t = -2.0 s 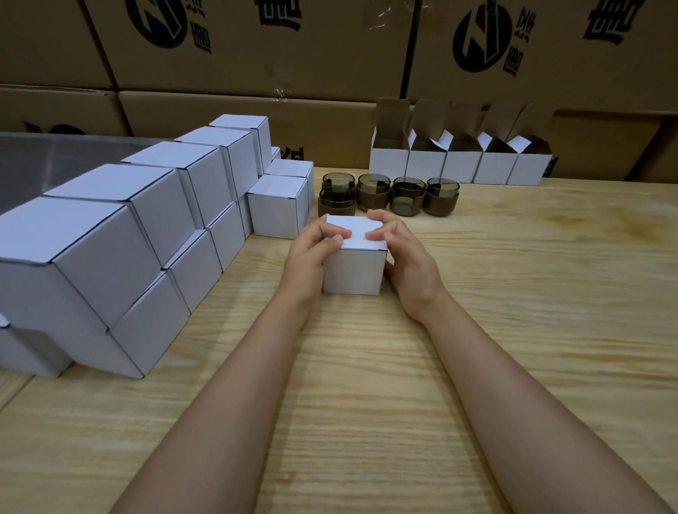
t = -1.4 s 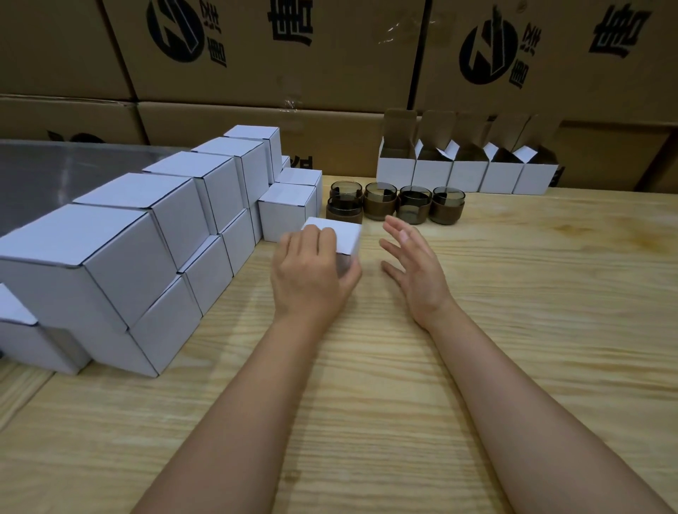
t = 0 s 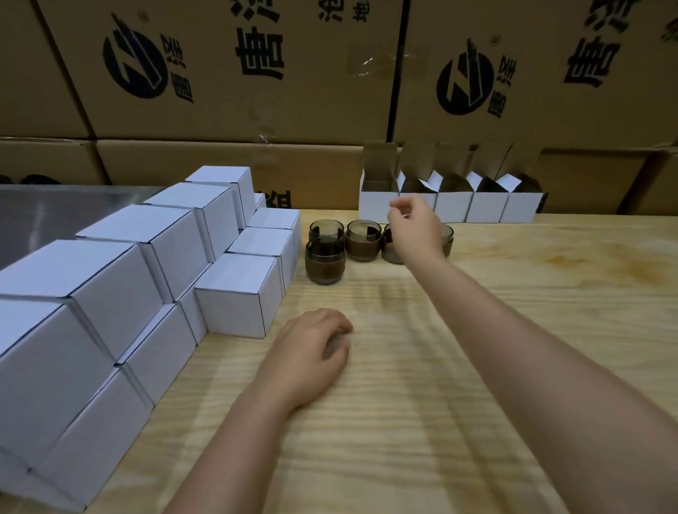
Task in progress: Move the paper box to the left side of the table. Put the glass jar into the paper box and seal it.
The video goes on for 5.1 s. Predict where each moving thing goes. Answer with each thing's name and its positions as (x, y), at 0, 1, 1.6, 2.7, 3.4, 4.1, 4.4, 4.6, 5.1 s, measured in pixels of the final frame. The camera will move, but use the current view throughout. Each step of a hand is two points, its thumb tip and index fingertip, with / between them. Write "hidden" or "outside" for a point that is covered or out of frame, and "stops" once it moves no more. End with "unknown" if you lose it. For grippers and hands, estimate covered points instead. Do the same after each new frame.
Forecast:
white paper box: (378, 197) (369, 172) (354, 319) (371, 334) (359, 335) (364, 338) (362, 339) (363, 338) (367, 343)
left hand: (347, 338)/(353, 325) (345, 336)/(352, 322) (373, 354)/(313, 250) (376, 354)/(330, 253) (310, 286)/(340, 277) (345, 314)/(336, 285) (346, 303)/(333, 282) (358, 310)/(337, 271) (385, 357)/(351, 279)
right hand: (395, 208)/(390, 200) (383, 182)/(374, 171) (371, 322)/(358, 328) (424, 303)/(410, 296) (402, 314)/(373, 273) (393, 299)/(385, 262) (387, 301)/(370, 272) (389, 301)/(371, 278) (413, 245)/(402, 236)

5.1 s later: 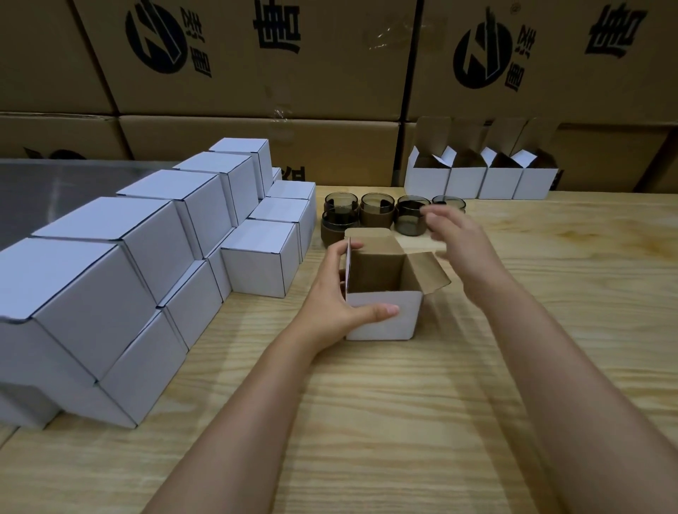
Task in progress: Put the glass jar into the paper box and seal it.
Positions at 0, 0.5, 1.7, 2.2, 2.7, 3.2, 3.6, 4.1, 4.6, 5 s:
white paper box: (381, 299) (384, 300) (368, 292) (366, 291) (368, 286) (368, 289) (369, 288) (363, 289) (366, 288) (368, 289)
smoky glass jar with brown sleeve: (338, 228) (333, 231) (374, 247) (358, 259) (366, 265) hidden hidden hidden hidden hidden
left hand: (399, 309)/(367, 241) (401, 308)/(371, 241) (385, 295)/(349, 227) (384, 294)/(349, 228) (382, 292)/(347, 226) (349, 259)/(338, 216) (344, 253)/(358, 235) (334, 236)/(357, 235) (366, 262)/(358, 244) (355, 256)/(365, 252)
right hand: (426, 210)/(415, 202) (327, 226)/(330, 199) (376, 244)/(380, 248) (359, 265)/(363, 272) (429, 236)/(426, 218) (376, 257)/(370, 226) (375, 243)/(370, 244) (376, 268)/(367, 251) (378, 277)/(367, 256) (381, 272)/(369, 257)

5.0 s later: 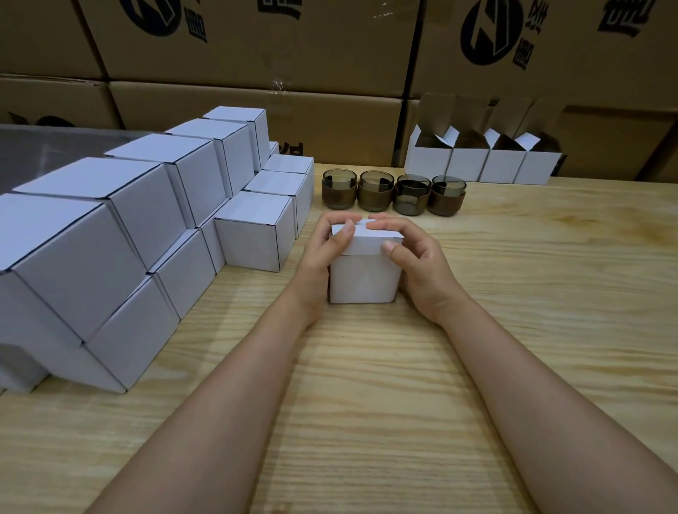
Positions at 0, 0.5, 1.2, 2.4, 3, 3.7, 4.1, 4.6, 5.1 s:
white paper box: (364, 263) (366, 263) (367, 262) (365, 261) (365, 261) (364, 261) (367, 261) (362, 258) (352, 166)
left hand: (353, 228)/(363, 226) (377, 261)/(360, 217) (361, 227)/(364, 217) (380, 252)/(364, 222) (377, 254)/(363, 226) (363, 242)/(361, 231) (377, 245)/(362, 206) (332, 220)/(344, 215) (312, 230)/(319, 224)
right hand: (378, 246)/(367, 231) (382, 240)/(372, 226) (380, 248)/(374, 229) (377, 248)/(376, 230) (379, 253)/(380, 238) (382, 243)/(375, 246) (375, 249)/(375, 235) (371, 267)/(366, 232) (357, 179)/(375, 145)

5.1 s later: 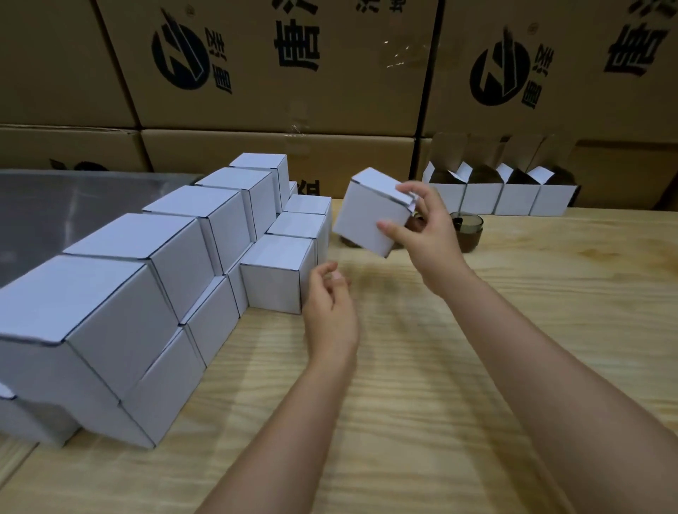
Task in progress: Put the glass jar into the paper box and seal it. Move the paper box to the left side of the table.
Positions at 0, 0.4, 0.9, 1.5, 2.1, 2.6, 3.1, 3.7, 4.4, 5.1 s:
white paper box: (373, 212) (313, 185) (306, 184) stops
white paper box: (445, 190) (445, 190) (445, 190) (445, 190) (441, 191) (436, 161) (386, 290) (394, 301) (399, 308) (391, 311)
left hand: (333, 272)/(341, 267) (343, 274)/(345, 263) (349, 280)/(354, 273) (361, 290)/(372, 292) (364, 294)/(374, 297) (365, 290)/(372, 293) (415, 302)/(339, 235) (423, 309)/(368, 246) (385, 268)/(376, 250) (345, 284)/(348, 291)
right hand: (378, 223)/(395, 192) (321, 191)/(324, 165) (331, 196)/(364, 158) (454, 253)/(453, 240) (430, 174)/(434, 191) (439, 153)/(439, 153) (379, 277)/(380, 295) (420, 256)/(412, 252) (438, 281)/(409, 250) (413, 274)/(403, 250)

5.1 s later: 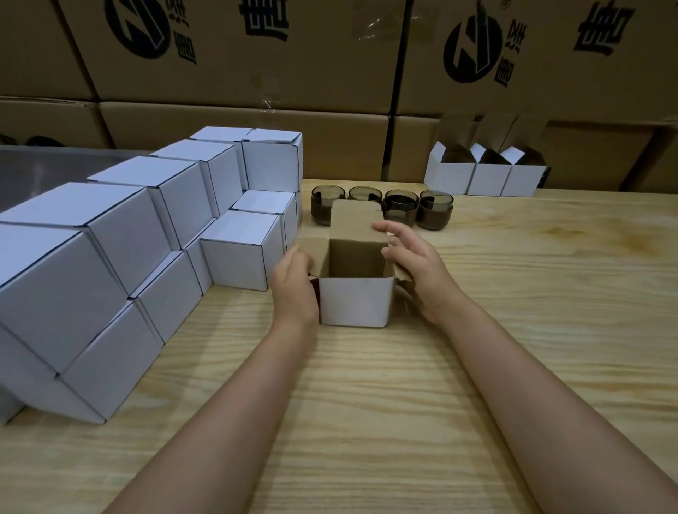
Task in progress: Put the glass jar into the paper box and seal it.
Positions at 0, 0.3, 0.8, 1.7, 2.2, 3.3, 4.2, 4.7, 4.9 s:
white paper box: (356, 286) (354, 288) (348, 277) (344, 275) (358, 286) stops
smoky glass jar with brown sleeve: (326, 205) (326, 205) (326, 205) (341, 178) (361, 238) (353, 262) hidden hidden hidden
left hand: (308, 259)/(311, 266) (345, 260)/(339, 233) (374, 267)/(325, 223) (372, 269)/(321, 221) (380, 279)/(339, 228) (300, 229)/(334, 220) (331, 244)/(338, 239) (319, 235)/(341, 240) (342, 244)/(341, 244)
right hand: (378, 249)/(368, 225) (378, 247)/(364, 241) (379, 189)/(375, 192) (333, 177)/(344, 181) (359, 242)/(373, 247) (390, 229)/(384, 214) (359, 262)/(365, 244) (362, 270)/(364, 251) (362, 273)/(366, 254)

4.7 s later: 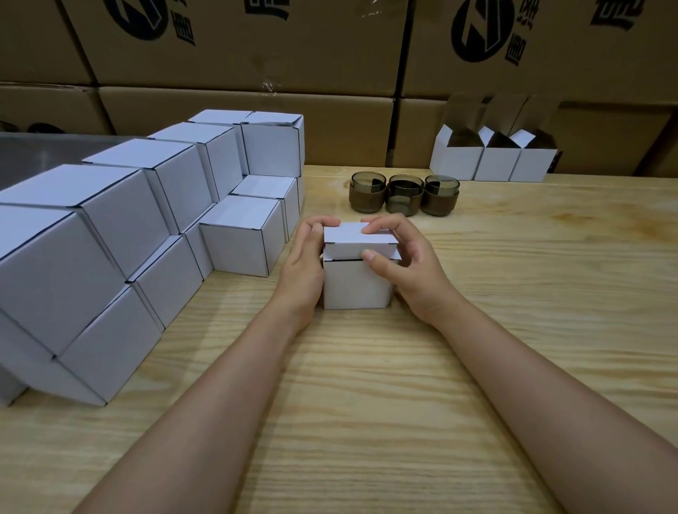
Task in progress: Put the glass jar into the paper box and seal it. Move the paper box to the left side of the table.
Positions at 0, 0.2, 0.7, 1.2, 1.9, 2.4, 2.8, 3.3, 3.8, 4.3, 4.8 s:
white paper box: (359, 267) (359, 267) (357, 268) (359, 268) (351, 215) (263, 160) stops
white paper box: (456, 155) (456, 155) (456, 155) (456, 155) (456, 155) (456, 155) (456, 155) (456, 155) (450, 154) (441, 120) (365, 233)
left hand: (320, 219)/(342, 224) (343, 227)/(343, 228) (339, 250)/(340, 230) (339, 230)/(343, 228) (289, 216)/(311, 208) (307, 223)/(318, 214) (316, 230)/(323, 220) (336, 246)/(349, 237) (334, 242)/(349, 241) (337, 246)/(346, 238) (368, 257)/(306, 199)
right hand: (364, 255)/(366, 235) (364, 258)/(368, 238) (371, 253)/(366, 248) (388, 240)/(360, 236) (372, 218)/(374, 186) (270, 143)/(289, 123) (264, 145)/(286, 132) (460, 121)/(452, 141) (452, 122)/(451, 154) (445, 81)/(440, 117) (353, 224)/(358, 241)

